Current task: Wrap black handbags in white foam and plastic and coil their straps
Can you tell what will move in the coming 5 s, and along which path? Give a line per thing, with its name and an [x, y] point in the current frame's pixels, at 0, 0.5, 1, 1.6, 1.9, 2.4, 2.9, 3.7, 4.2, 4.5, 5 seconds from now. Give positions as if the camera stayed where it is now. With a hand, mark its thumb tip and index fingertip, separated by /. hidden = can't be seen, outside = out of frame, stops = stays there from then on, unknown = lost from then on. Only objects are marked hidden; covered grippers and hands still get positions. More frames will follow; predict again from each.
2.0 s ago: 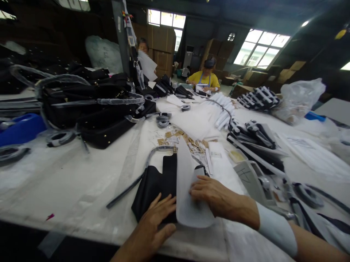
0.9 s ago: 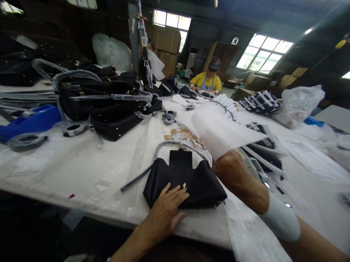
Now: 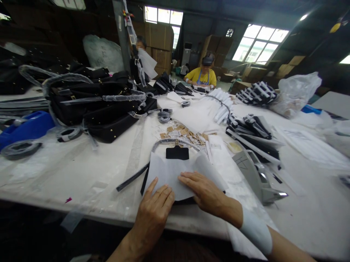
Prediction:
thin white wrapping sheet: [183, 177] [182, 178] [182, 174] [180, 177] [180, 177] [181, 179] [180, 180] stops
left hand: [171, 199]/[177, 195] [173, 199]/[175, 196] [177, 183]/[178, 184] [180, 188]/[181, 189] [178, 189]/[182, 184] [185, 190]/[181, 181] [186, 196]/[181, 178] [187, 196]/[184, 176] [186, 199]/[185, 173] [184, 199]/[185, 173] [190, 198]/[186, 172]
right hand: [190, 194]/[177, 180] [178, 213]/[176, 183] [183, 184]/[184, 187] [181, 186]/[179, 184] [182, 185]/[178, 181] [190, 189]/[185, 182] [189, 184]/[185, 187] [188, 185]/[185, 187] [189, 185]/[185, 186] [188, 186]/[183, 187] [185, 174]/[181, 175]

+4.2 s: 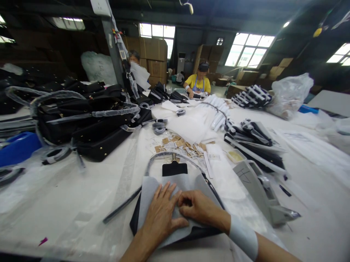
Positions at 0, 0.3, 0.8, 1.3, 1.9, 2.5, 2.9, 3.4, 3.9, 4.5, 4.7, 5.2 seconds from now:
black handbag: [176, 205] [176, 205] [176, 205] [176, 205] [176, 205] [176, 205] [176, 205] [179, 207] [176, 210] [176, 211] [177, 211] [180, 218]
thin white wrapping sheet: [176, 204] [176, 205] [177, 205] [177, 205] [178, 205] [179, 205] [180, 205] [180, 209] [181, 213] stops
left hand: [184, 226]/[182, 192] [183, 226]/[183, 192] [189, 225]/[183, 191] [178, 201]/[175, 184] [179, 202]/[176, 185] [173, 186]/[171, 187] [174, 186]/[171, 188] [164, 185]/[168, 184] [155, 188]/[163, 180] [159, 187]/[165, 185] [164, 192]/[171, 191] [181, 232]/[185, 224]
right hand: [186, 210]/[181, 211] [185, 210]/[180, 212] [181, 196]/[177, 197] [179, 192]/[177, 187] [178, 181]/[180, 183] [175, 180]/[181, 187] [182, 173]/[183, 171] [182, 179]/[180, 175] [184, 207]/[178, 202] [181, 219]/[175, 212] [181, 220]/[177, 215] [179, 216]/[177, 217]

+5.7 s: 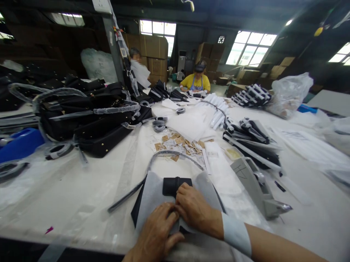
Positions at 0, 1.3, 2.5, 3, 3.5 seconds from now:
black handbag: [177, 204] [168, 192] stops
left hand: [181, 236]/[182, 217] [167, 213]/[168, 194] unknown
right hand: [177, 206]/[178, 207] [164, 185]/[160, 179] [150, 183]/[145, 169] [152, 182]/[150, 181] [153, 182]/[151, 181]

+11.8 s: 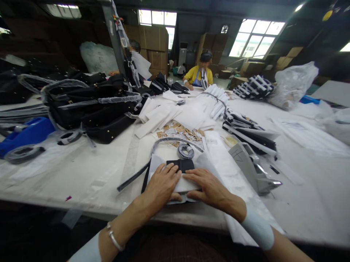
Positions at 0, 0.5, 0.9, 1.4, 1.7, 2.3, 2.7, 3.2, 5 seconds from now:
left hand: [181, 198]/[183, 174] [178, 192]/[180, 181] [174, 202]/[181, 193] [179, 201]/[184, 189] [188, 209]/[186, 191] [175, 200]/[181, 201] [188, 204]/[186, 188] [177, 202]/[184, 190] unknown
right hand: [188, 195]/[183, 177] [194, 193]/[186, 189] [194, 196]/[187, 194] [190, 205]/[184, 188] [189, 206]/[182, 188] [199, 197]/[192, 200] [184, 201]/[182, 189] [188, 200]/[181, 188] [181, 153]/[178, 155]

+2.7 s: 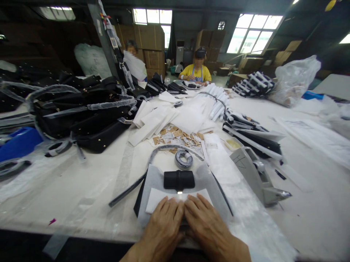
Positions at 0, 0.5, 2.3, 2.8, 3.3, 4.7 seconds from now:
black handbag: [179, 194] [179, 194] hidden hidden hidden [151, 165]
thin white wrapping sheet: [180, 192] [180, 192] hidden hidden hidden [141, 145]
white foam strip: [179, 202] [179, 206] hidden hidden hidden [135, 151]
clear plastic strip: hidden hidden hidden [236, 192] [234, 198] [186, 209]
left hand: [187, 225]/[184, 206] [174, 222]/[182, 206] unknown
right hand: [183, 220]/[180, 206] [187, 219]/[179, 205] [179, 161]/[176, 163] [220, 171]/[223, 171] [225, 181]/[224, 185] [181, 195]/[176, 189]

